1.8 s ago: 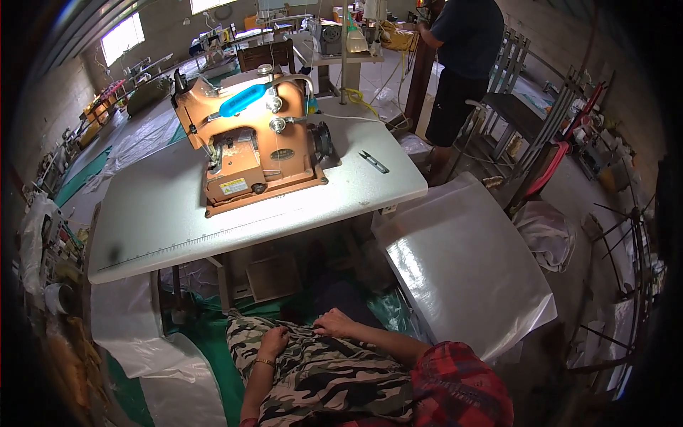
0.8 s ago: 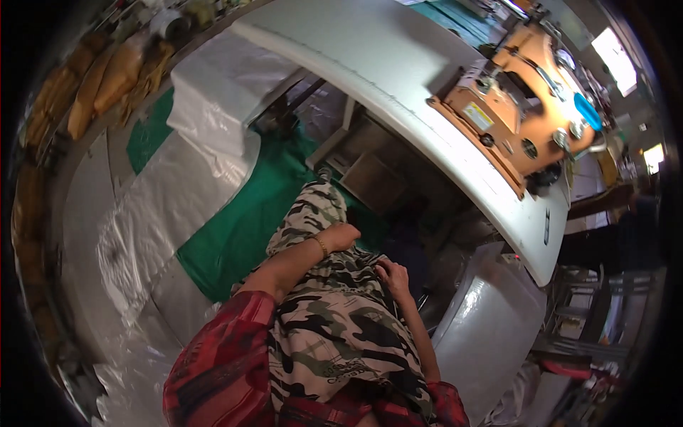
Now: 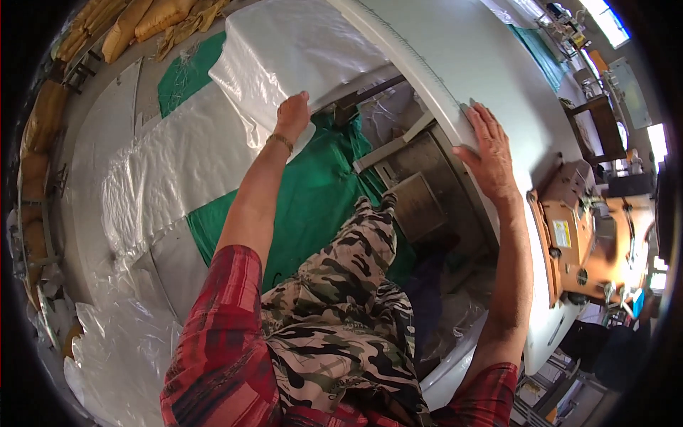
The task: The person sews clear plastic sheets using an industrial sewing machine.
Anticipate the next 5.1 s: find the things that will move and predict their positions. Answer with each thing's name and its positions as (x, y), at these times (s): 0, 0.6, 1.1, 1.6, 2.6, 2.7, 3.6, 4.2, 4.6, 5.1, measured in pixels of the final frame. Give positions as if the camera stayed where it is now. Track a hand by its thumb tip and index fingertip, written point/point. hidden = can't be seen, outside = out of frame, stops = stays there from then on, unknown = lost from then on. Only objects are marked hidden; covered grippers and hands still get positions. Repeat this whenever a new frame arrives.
clear plastic sheet: (286, 62) (293, 62) (291, 59) (283, 78) (317, 72) (300, 73) (405, 250) (399, 241) (430, 269) (407, 257)
left hand: (312, 107)/(307, 101) (303, 94)/(301, 87) (300, 91)/(300, 92) (238, 51)/(236, 49) (229, 51)/(232, 45) (225, 48)/(227, 41) (320, 359)/(312, 351) (288, 240)/(291, 222) (371, 273)/(378, 266) (366, 273)/(369, 267)

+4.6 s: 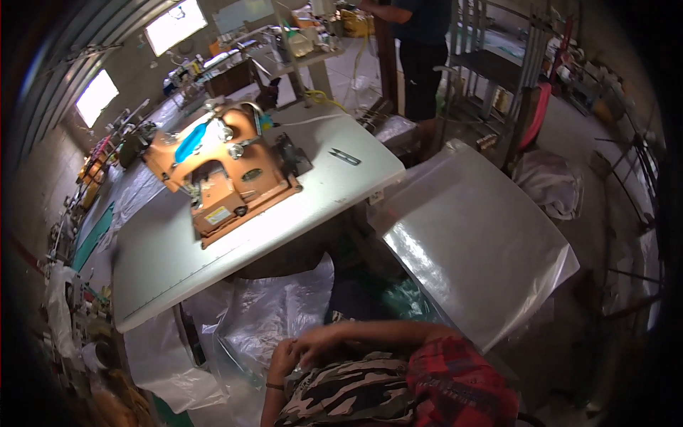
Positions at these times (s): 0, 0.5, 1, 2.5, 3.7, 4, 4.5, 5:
clear plastic sheet: (269, 318) (290, 320) (284, 322) (281, 324) (280, 323) (282, 323) (281, 322) (280, 318)
right hand: (303, 368)/(299, 361) (441, 130)/(433, 131) (328, 308)/(331, 314) (330, 315)/(333, 316) stops

